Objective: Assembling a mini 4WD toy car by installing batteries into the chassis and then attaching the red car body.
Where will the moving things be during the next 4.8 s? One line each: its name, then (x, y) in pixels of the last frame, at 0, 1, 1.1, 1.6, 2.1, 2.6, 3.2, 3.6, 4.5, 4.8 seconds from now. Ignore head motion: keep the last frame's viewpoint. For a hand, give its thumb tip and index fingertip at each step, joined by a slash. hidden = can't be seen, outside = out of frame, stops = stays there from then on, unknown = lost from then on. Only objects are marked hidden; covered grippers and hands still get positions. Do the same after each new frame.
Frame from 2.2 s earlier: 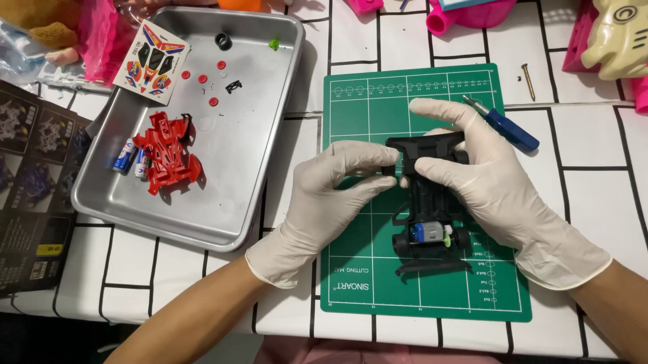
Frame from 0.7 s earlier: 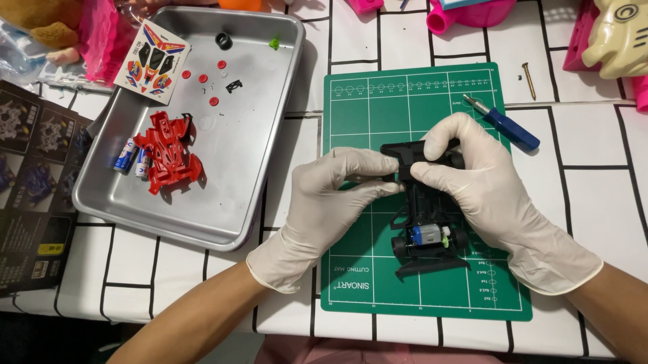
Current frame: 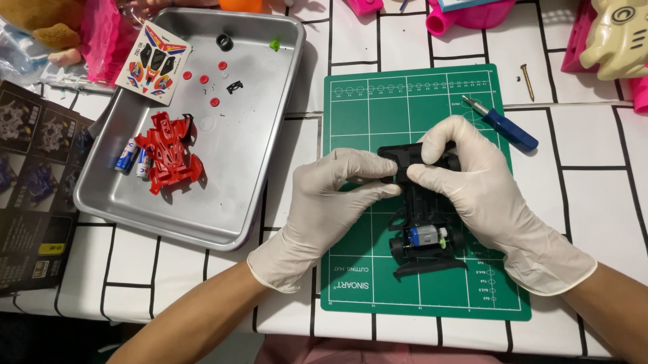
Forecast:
black toy car chassis: (425, 208) (424, 210) (425, 210) (424, 211) (424, 205) (424, 204) (422, 195) (417, 197) (413, 196) (410, 196)
left hand: (399, 195)/(386, 173) (397, 196)/(386, 174) (398, 195)/(386, 171) (399, 195)/(387, 172) (403, 185)/(389, 158) (392, 176)/(391, 162) (388, 167)/(386, 158) (390, 167)/(387, 157) (393, 182)/(387, 158) (394, 176)/(388, 159)
right hand: (413, 172)/(433, 160) (411, 173)/(432, 163) (411, 174)/(433, 164) (410, 173)/(434, 166) (419, 166)/(444, 156) (415, 166)/(440, 158) (426, 151)/(412, 107) (438, 168)/(422, 131) (433, 155)/(422, 119) (414, 186)/(425, 94)

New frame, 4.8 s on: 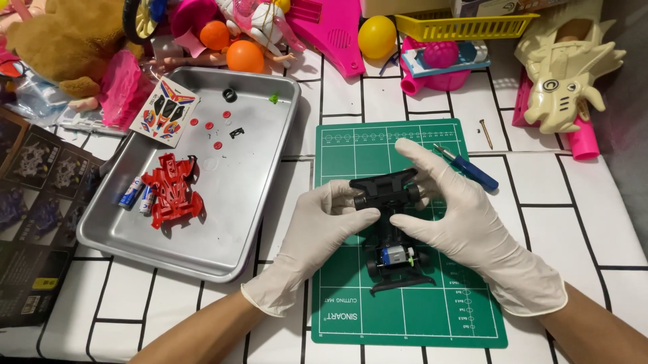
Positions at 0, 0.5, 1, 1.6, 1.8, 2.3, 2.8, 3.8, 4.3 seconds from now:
blue and white AA battery: (147, 199) (147, 199) (147, 199) (147, 199) (147, 199) (147, 199) (153, 188) (250, 182) (340, 224)
blue and white AA battery: (132, 192) (132, 192) (132, 192) (132, 192) (132, 192) (133, 193) (166, 184) (251, 160) (324, 211)
left hand: (378, 212)/(372, 197) (376, 211)/(371, 196) (368, 203)/(353, 160) (372, 213)/(358, 177) (372, 214)/(367, 173) (138, 183)/(135, 179) (153, 200)/(150, 192) (257, 189)/(252, 180) (339, 236)/(335, 229)
right hand: (396, 220)/(400, 144) (397, 206)/(399, 159) (399, 209)/(394, 159) (397, 213)/(396, 171) (406, 203)/(404, 164) (422, 177)/(415, 156) (421, 178)/(413, 163) (422, 179)/(413, 165) (410, 196)/(400, 179)

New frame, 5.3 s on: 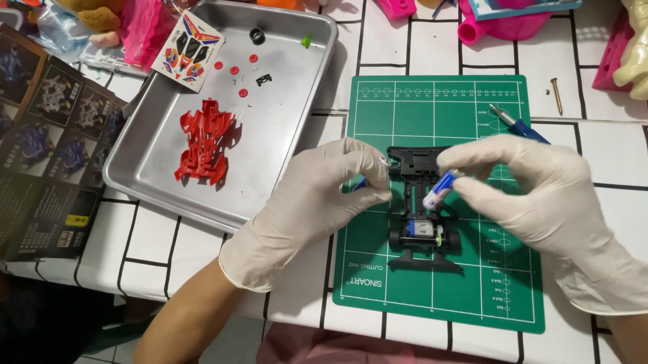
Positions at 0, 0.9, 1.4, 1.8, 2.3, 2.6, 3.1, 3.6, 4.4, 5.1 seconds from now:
blue and white AA battery: (439, 190) (448, 176) (436, 182) (428, 185) (426, 187) stops
blue and white AA battery: (367, 179) hidden hidden hidden hidden hidden hidden hidden hidden (368, 153)
left hand: (387, 197)/(377, 189) (416, 239)/(397, 135) (414, 242)/(400, 152) (416, 233)/(401, 153) (418, 235)/(400, 154) (416, 235)/(399, 153) (423, 236)/(404, 153) (422, 237)/(408, 161) (420, 237)/(405, 155) (377, 159)/(398, 134)
right hand: (457, 177)/(448, 158) (463, 166)/(456, 145) (450, 182)/(446, 161) (437, 196)/(431, 181) (432, 200)/(440, 204) (432, 216)/(423, 207) (430, 221)/(424, 207) (435, 222)/(423, 202) (442, 217)/(424, 203) (450, 183)/(440, 167)

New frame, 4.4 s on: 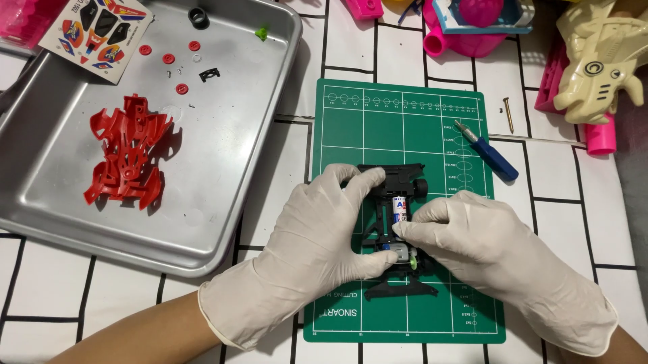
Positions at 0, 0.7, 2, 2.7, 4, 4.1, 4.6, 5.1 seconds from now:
blue and white AA battery: hidden (356, 183) (417, 194) (402, 214) (389, 216) (390, 220) (387, 214) (389, 214)
left hand: (395, 259)/(379, 172) (365, 189)/(386, 159) (374, 220)/(374, 153) (390, 271)/(378, 162) (391, 260)/(374, 163) stops
right hand: (416, 237)/(401, 226) (430, 208)/(423, 191) (442, 192)/(440, 171) (417, 196)/(410, 187) (394, 232)/(387, 211) (393, 232)/(379, 199) (391, 231)/(389, 206) (401, 233)/(388, 209)

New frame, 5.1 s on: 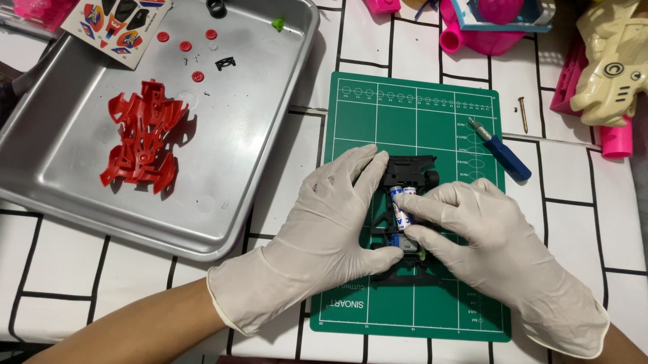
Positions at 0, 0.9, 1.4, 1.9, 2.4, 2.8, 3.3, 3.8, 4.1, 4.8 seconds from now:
black toy car chassis: (406, 219) (406, 219) (404, 220) (410, 222) (415, 219) (409, 220) (407, 223) (411, 232) (411, 236) (409, 238)
blue and white AA battery: (411, 204) (411, 204) (411, 204) (417, 213) (420, 212) (414, 214) (412, 216) (415, 233) (416, 237) (416, 241)
blue and white AA battery: (400, 208) (396, 206) (396, 206) (402, 211) (404, 212) (398, 213) (397, 216) (398, 232) (400, 237) (400, 241)
left hand: (399, 255)/(386, 155) (399, 256)/(386, 157) (403, 219)/(371, 142) (412, 219)/(388, 166) (420, 217)/(395, 141) (415, 220)/(392, 146) (411, 223)/(392, 151) (419, 233)/(396, 159) (420, 238)/(398, 163) (422, 239)/(403, 165)
right hand: (410, 228)/(399, 203) (407, 227)/(397, 221) (434, 234)/(392, 223) (462, 250)/(396, 231) (459, 247)/(394, 230) (448, 254)/(388, 233) (451, 256)/(387, 237) (502, 197)/(494, 162) (445, 199)/(431, 161) (435, 209)/(427, 182)

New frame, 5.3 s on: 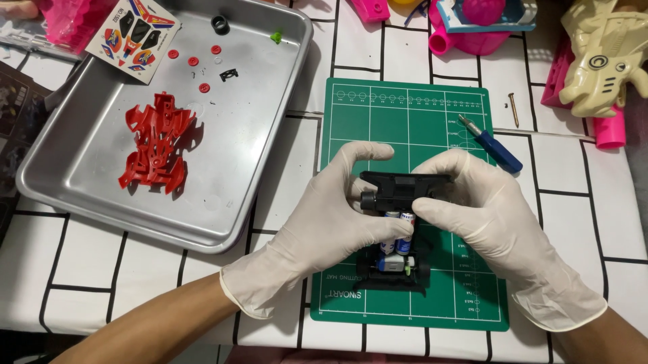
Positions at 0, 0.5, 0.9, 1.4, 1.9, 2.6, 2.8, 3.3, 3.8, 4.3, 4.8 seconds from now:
blue and white AA battery: (405, 232) (406, 232) (406, 234) (406, 229) (398, 214) (395, 212) (396, 215) (402, 223) (416, 225) hidden hidden
blue and white AA battery: (389, 232) (390, 231) (390, 234) (389, 229) (384, 214) stops
left hand: (410, 229)/(392, 158) (412, 230)/(392, 160) (413, 231)/(393, 165) (409, 228)/(393, 163) (402, 217)/(384, 170) (379, 187)/(381, 155) (381, 190)/(386, 158) (382, 191)/(385, 159) (378, 182)/(384, 159) (377, 178)/(383, 157) (381, 183)/(386, 159)
right hand: (418, 205)/(418, 183) (410, 202)/(422, 189) (409, 203)/(422, 193) (414, 196)/(416, 182) (426, 194)/(414, 145) (395, 216)/(392, 157) (396, 217)/(382, 155) (398, 214)/(389, 177) (418, 207)/(389, 185) (388, 235)/(376, 188) (380, 231)/(387, 202)

